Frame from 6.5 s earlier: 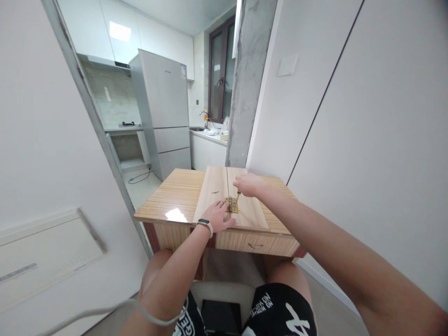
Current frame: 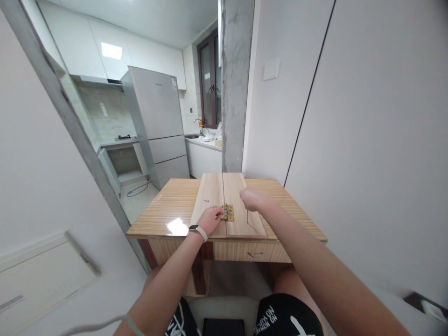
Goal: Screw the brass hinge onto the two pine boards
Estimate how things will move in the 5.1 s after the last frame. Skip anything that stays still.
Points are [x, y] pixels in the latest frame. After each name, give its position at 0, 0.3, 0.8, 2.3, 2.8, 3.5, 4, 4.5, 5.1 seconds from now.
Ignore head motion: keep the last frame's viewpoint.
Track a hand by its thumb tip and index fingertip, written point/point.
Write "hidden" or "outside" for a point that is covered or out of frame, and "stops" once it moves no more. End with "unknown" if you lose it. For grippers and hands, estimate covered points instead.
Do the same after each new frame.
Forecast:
yellow and black screwdriver: [247, 212] [247, 212] hidden [220, 200] stops

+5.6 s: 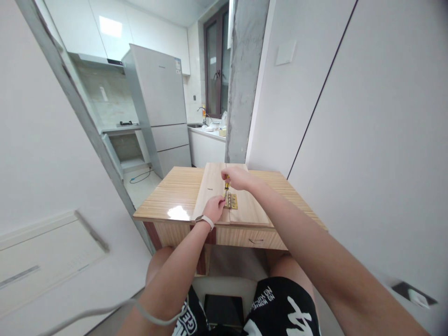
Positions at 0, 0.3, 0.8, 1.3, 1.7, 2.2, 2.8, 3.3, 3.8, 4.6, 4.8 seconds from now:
left hand: [225, 202]/[226, 204] [225, 202]/[227, 204] [228, 204]/[226, 201] [233, 211]/[226, 200] stops

